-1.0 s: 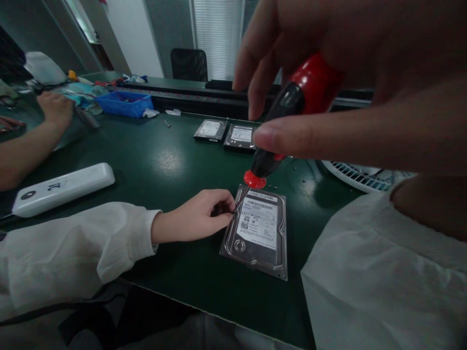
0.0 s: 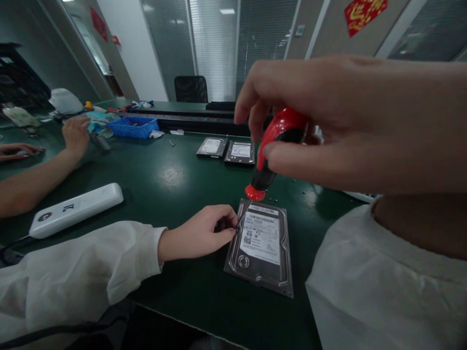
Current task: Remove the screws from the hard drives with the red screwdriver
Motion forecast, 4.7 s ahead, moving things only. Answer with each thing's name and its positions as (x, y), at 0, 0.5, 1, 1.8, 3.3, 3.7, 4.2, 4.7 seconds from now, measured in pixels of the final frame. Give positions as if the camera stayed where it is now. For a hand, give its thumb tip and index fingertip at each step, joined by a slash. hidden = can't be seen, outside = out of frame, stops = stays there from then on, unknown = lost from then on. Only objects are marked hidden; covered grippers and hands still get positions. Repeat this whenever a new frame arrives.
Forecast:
red and black screwdriver: (269, 158) hidden hidden (267, 170) (268, 173) (269, 172) (268, 175) (267, 176)

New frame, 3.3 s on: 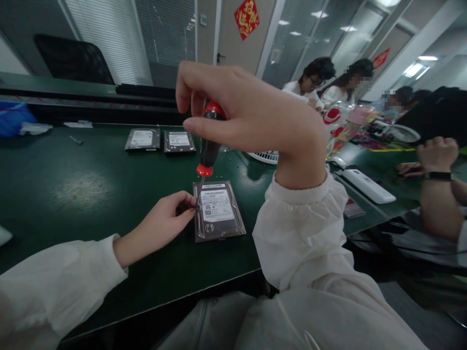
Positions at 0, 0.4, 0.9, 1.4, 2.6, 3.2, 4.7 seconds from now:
right hand: (191, 128)/(187, 117) (190, 132)/(186, 115) (191, 135)/(181, 110) (202, 140)/(183, 112) (190, 140)/(178, 90) (203, 133)/(183, 88) (204, 141)/(181, 102)

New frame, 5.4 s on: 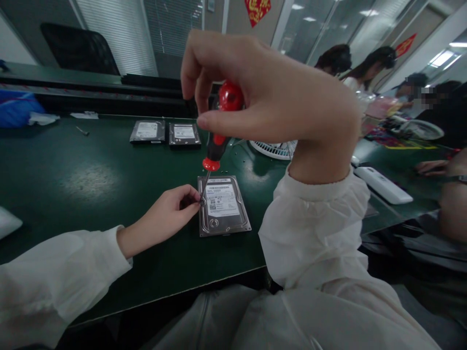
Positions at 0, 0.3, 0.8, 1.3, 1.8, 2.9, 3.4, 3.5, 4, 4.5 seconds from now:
right hand: (202, 120)/(189, 99) (194, 124)/(194, 104) (209, 133)/(186, 109) (205, 136)/(190, 105) (198, 129)/(190, 100) (199, 135)/(189, 102) (198, 127)/(189, 99) (203, 129)/(189, 100) (206, 134)/(190, 101) (203, 135)/(188, 100)

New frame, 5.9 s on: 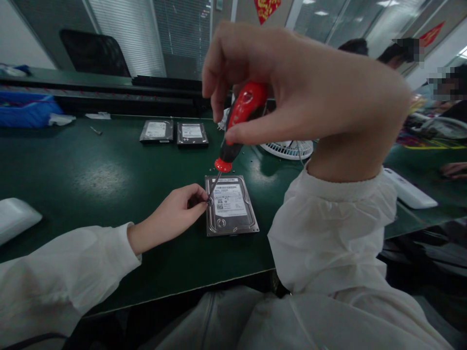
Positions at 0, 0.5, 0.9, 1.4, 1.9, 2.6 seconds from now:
right hand: (225, 133)/(204, 96) (209, 125)/(201, 92) (211, 124)/(199, 91) (210, 123)/(193, 83) (211, 125)/(193, 91) (216, 124)/(198, 111)

